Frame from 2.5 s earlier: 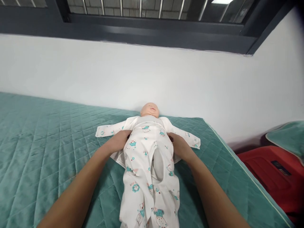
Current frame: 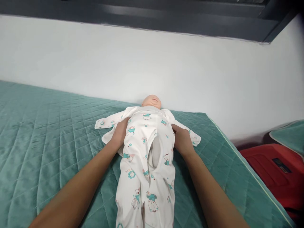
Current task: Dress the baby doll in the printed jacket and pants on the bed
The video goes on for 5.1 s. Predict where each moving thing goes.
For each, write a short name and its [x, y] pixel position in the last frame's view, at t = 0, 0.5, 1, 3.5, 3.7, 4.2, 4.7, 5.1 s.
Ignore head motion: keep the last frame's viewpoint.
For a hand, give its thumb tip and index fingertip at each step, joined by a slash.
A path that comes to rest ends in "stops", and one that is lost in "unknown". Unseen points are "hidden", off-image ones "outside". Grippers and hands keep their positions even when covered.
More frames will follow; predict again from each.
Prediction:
baby doll: [149, 130] [149, 129] [149, 128] [147, 131] [146, 132] [149, 137] stops
white printed baby jacket: [149, 119] [149, 119] [149, 119] [146, 124] [144, 127] [148, 133] [151, 136] [150, 138]
white printed baby pants: [147, 165] [147, 164] [146, 162] [144, 173] stops
left hand: [134, 124]/[136, 120] [134, 121]/[134, 119] [133, 115]/[135, 118] [130, 131]/[133, 130] [129, 157]/[135, 148] [133, 159]/[137, 150] [121, 162]/[128, 162] [118, 165]/[127, 158]
right hand: [169, 133]/[165, 131] [168, 131]/[169, 129] [170, 126]/[172, 127] [162, 149]/[157, 144] [163, 153]/[157, 150] [176, 165]/[171, 163] [172, 170]/[166, 167] [176, 176]/[170, 177]

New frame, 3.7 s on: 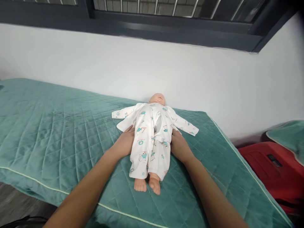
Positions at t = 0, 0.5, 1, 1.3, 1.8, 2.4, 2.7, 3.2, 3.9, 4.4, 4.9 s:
left hand: [140, 141]/[145, 135] [145, 140]/[148, 135] [135, 143]/[140, 144] [133, 144]/[139, 140] [123, 128]/[119, 128] [111, 124]/[111, 127] [117, 127]/[116, 122] [116, 127]/[117, 122] [130, 120]/[136, 116] [151, 105]/[153, 105] [158, 108]/[155, 108]
right hand: [168, 139]/[163, 138] [178, 147]/[174, 146] [175, 151]/[170, 150] [178, 155]/[173, 157] [186, 133]/[186, 132] [181, 130]/[177, 127] [194, 124]/[188, 129] [183, 124]/[184, 114] [179, 120]/[177, 122] [164, 102]/[165, 104] [162, 109]/[162, 110]

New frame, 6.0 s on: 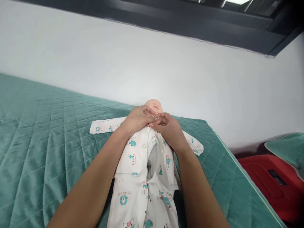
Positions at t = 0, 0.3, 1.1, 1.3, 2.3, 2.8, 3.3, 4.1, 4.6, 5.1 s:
left hand: [159, 119]/[156, 115] [153, 120]/[153, 115] [152, 125]/[152, 129] [151, 133]/[151, 135] [152, 130]/[152, 133] [151, 130]/[152, 132] [152, 132]/[153, 133] [153, 135]/[154, 132] [149, 139]/[152, 132] [149, 140]/[151, 136]
right hand: [149, 123]/[153, 117] [153, 122]/[154, 116] [151, 135]/[156, 129] [151, 137]/[156, 130] [156, 130]/[155, 131] [157, 131]/[153, 129] [155, 132]/[154, 128] [153, 139]/[153, 131] [153, 141]/[152, 131] [153, 141]/[152, 133]

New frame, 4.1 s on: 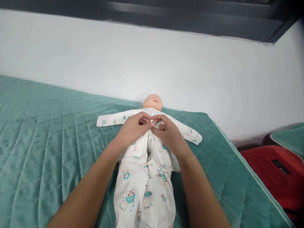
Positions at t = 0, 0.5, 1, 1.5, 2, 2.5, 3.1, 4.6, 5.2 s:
left hand: [153, 124]/[153, 122] [149, 127]/[151, 122] [149, 128]/[151, 124] [149, 127]/[153, 126] [148, 125]/[150, 127] [150, 123]/[148, 126] [149, 120]/[149, 120] [154, 140]/[149, 142] [149, 139]/[149, 139]
right hand: [153, 128]/[152, 121] [153, 130]/[152, 121] [152, 129]/[152, 123] [152, 129]/[152, 124] [152, 128]/[153, 124] [152, 126]/[153, 125] [155, 124]/[156, 123] [152, 141]/[155, 147] [150, 138]/[153, 142]

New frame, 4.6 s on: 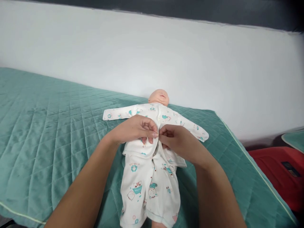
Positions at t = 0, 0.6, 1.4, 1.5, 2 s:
left hand: [163, 135]/[157, 137] [157, 134]/[157, 134] [155, 134]/[156, 136] [153, 135]/[155, 137] [151, 135]/[153, 130]
right hand: [160, 136]/[162, 141] [158, 132]/[160, 137] [162, 126]/[161, 133] [161, 126]/[161, 133] [161, 127]/[162, 135]

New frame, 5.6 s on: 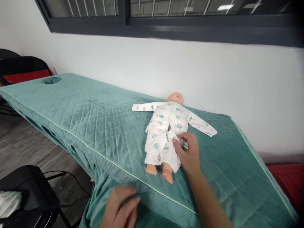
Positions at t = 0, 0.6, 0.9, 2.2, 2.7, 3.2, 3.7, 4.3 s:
left hand: [129, 206]/[139, 199] [157, 130]/[158, 127] [156, 129]/[158, 131] [147, 162]/[148, 160] [138, 164]/[140, 164] [159, 164]/[164, 162] [161, 170]/[165, 170] [164, 160]/[168, 151]
right hand: [175, 139]/[178, 137] [176, 133]/[177, 134] [179, 127]/[177, 128] [159, 164]/[156, 166] [159, 173]/[155, 175] [173, 175]/[175, 169] [185, 183]/[181, 182] [178, 186]/[173, 182]

